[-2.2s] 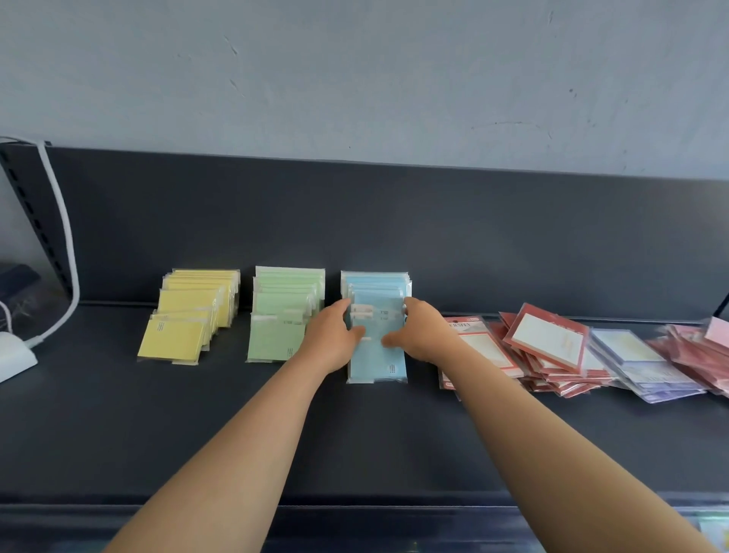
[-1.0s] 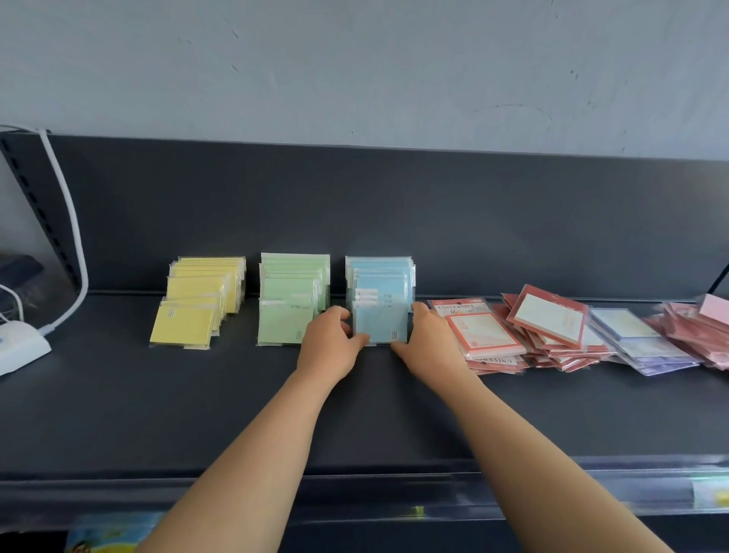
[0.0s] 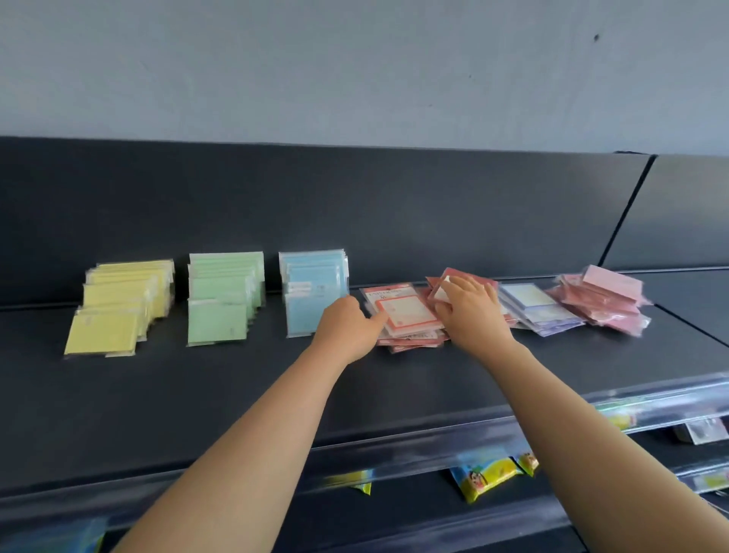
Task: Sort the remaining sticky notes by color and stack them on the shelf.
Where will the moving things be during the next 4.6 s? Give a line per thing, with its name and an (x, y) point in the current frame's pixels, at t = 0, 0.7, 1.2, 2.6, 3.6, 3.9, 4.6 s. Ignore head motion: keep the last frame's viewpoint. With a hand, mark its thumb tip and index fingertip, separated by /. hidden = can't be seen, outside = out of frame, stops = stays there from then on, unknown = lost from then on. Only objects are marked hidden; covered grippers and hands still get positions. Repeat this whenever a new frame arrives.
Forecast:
orange-and-white University note packs: (404, 311) (428, 307) (406, 319) (381, 335) (342, 327) (340, 336) (337, 327)
small bunch of orange-and-white University note packs: hidden hidden hidden (451, 340) (409, 324) (408, 330) (432, 310)
red note packs with white center: (461, 292) (482, 286) (493, 286) (479, 291) stops
left hand: (382, 309)/(365, 325) (434, 326)/(407, 320) (405, 347)/(395, 326) (370, 324)/(368, 306) (326, 331)/(309, 315) (321, 338)/(312, 320) (319, 324)/(310, 314)
right hand: (439, 299)/(438, 295) (459, 300)/(456, 284) (467, 295)/(454, 290) (432, 310)/(426, 308) (434, 331)/(421, 316) (412, 329)/(424, 320) (450, 295)/(457, 282)

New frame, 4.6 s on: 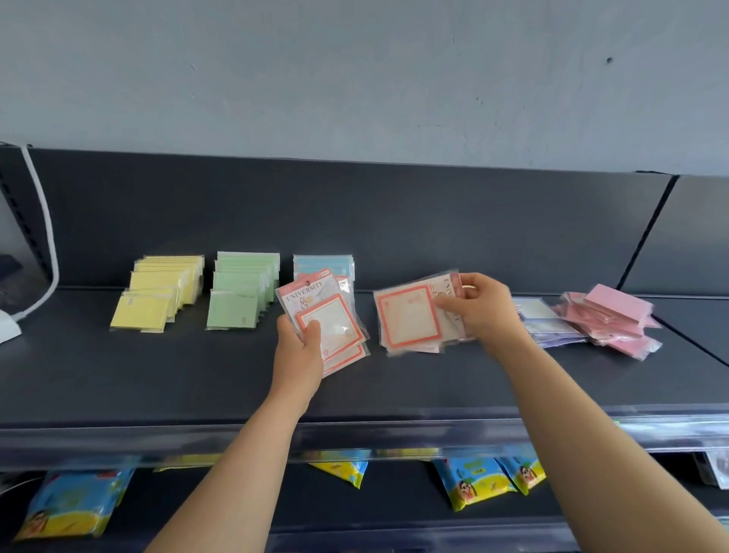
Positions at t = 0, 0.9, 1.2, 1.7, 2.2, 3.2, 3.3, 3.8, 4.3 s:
orange-and-white University note packs: (325, 320) (326, 329) (326, 331) (330, 332) (348, 330) (399, 321) (398, 315) (393, 274) (394, 274)
small bunch of orange-and-white University note packs: (419, 314) (405, 342) (399, 348) (399, 353) (400, 320) hidden hidden hidden hidden
left hand: (312, 317)/(307, 309) (319, 329)/(303, 312) (319, 330)/(301, 311) (322, 332)/(307, 312) (342, 323)/(332, 321) (387, 342)/(376, 303) (385, 334)/(377, 298) (379, 286)/(369, 263) (382, 290)/(374, 270)
right hand: (436, 301)/(444, 289) (416, 342)/(414, 338) (384, 357)/(413, 328) (400, 364)/(423, 350) (405, 343)/(397, 331) (410, 342)/(415, 303) (408, 336)/(412, 296) (401, 291)/(410, 265) (400, 289)/(413, 267)

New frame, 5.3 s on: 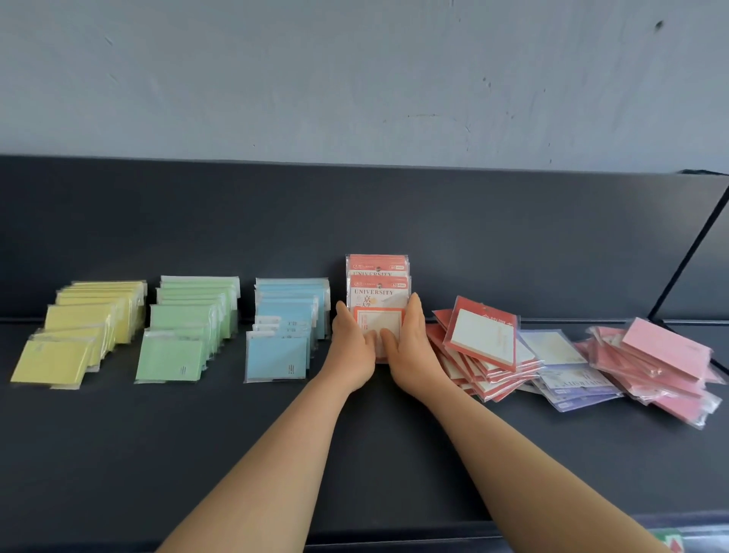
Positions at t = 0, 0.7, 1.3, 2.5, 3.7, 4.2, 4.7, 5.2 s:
red note packs with white center: (484, 343) (484, 343) (484, 343) (480, 340) (444, 378) (409, 378) (421, 380) (419, 385)
single red note pack with white center: hidden hidden hidden hidden hidden hidden (496, 353) (475, 350)
left hand: (370, 329)/(344, 297) (381, 351)/(337, 299) (380, 332)/(336, 294) (462, 342)/(448, 337) (441, 382)/(436, 365) (402, 385)/(402, 365) (414, 383)/(415, 372) (427, 391)/(418, 369)
right hand: (384, 331)/(396, 298) (372, 345)/(395, 300) (387, 321)/(407, 273) (534, 349)/(525, 359) (524, 378)/(517, 378) (486, 374)/(512, 359) (522, 368)/(518, 374) (485, 376)/(501, 370)

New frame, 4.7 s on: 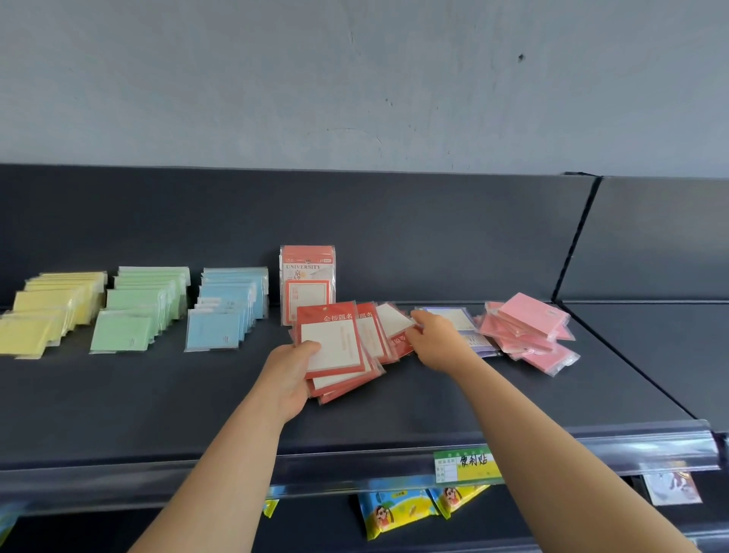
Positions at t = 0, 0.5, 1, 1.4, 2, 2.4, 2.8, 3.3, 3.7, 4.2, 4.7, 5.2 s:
red note packs with white center: (331, 344) (328, 347) (310, 345) (323, 349) (291, 352) (291, 352) (290, 352) (308, 350) (298, 353) (296, 354) (301, 357) (327, 362)
single red note pack with white center: (394, 322) (379, 320) (412, 315) (354, 373) hidden hidden hidden hidden hidden hidden hidden hidden
small bunch of red note packs with white center: hidden hidden (366, 333) (367, 338) (369, 344) (368, 343) (378, 331) (335, 357) hidden hidden hidden hidden
single red note pack with white center: hidden hidden hidden hidden hidden hidden hidden (383, 328) (373, 341) (388, 377) (395, 381) (341, 368)
left hand: (322, 345)/(327, 338) (330, 350)/(327, 334) (310, 345)/(291, 318) (349, 364)/(321, 318) (288, 346)/(256, 325) (286, 349)/(254, 326) (287, 349)/(255, 328) (322, 351)/(272, 320) (295, 347)/(252, 324) (294, 348)/(252, 320) (298, 353)/(265, 321) (335, 376)/(302, 328)
right hand: (416, 333)/(409, 336) (386, 341)/(400, 336) (427, 278)/(428, 275) (347, 321)/(349, 313) (384, 346)/(389, 346) (357, 343)/(403, 325) (370, 337)/(391, 330) (343, 357)/(351, 361) (384, 355)/(385, 370) (361, 387)/(393, 345) (373, 398)/(415, 367) (335, 369)/(359, 339)

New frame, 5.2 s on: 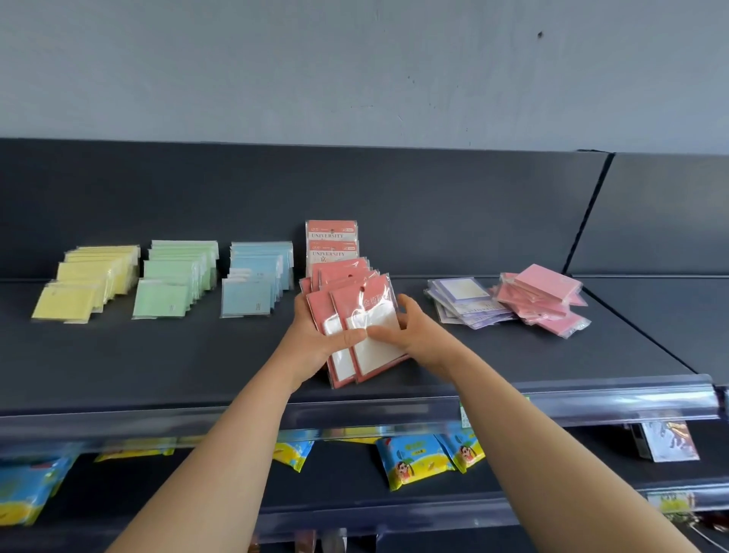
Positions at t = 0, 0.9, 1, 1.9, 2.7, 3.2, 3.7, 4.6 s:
orange-and-white University note packs: (331, 245) (331, 245) (331, 245) (331, 245) (339, 263) (331, 258) stops
red note packs with white center: (357, 325) (400, 295) (402, 288) (398, 264) stops
left hand: (367, 334)/(333, 294) (403, 309)/(383, 273) (402, 299)/(385, 266) (397, 272)/(379, 259) (338, 296)/(313, 267) (321, 286)/(316, 274) (318, 287)/(307, 274) (322, 286)/(313, 275)
right hand: (366, 329)/(385, 306) (402, 321)/(397, 286) (406, 314)/(400, 281) (404, 288)/(397, 265) (368, 284)/(367, 263) (345, 286)/(349, 269) (348, 285)/(354, 270) (348, 287)/(356, 272)

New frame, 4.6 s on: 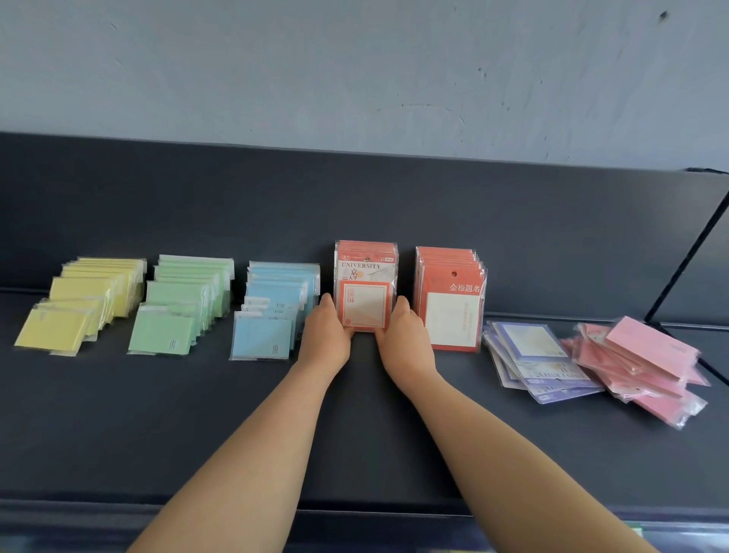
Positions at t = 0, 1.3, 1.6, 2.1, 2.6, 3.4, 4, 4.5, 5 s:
purple note packs: (540, 361) (540, 361) (540, 361) (540, 361) (540, 361) (561, 364) (565, 361) (603, 333) (576, 346)
pink sticky note packs: (644, 367) (644, 367) (651, 366) (692, 355) (718, 348) outside stops
left hand: (352, 321)/(342, 306) (596, 339)/(589, 352) (618, 344)/(593, 355) (670, 334)/(653, 345) (683, 316)/(659, 332) (527, 358)/(521, 376) (551, 363)/(544, 348) (584, 335)/(534, 278) (563, 301)/(535, 315)
right hand: (383, 324)/(393, 305) (651, 338)/(675, 309) (662, 342)/(673, 328) (691, 331)/(696, 338) (712, 321)/(711, 324) (579, 368)/(580, 346) (588, 372)/(589, 342) (625, 345)/(604, 301) (582, 368)/(574, 329)

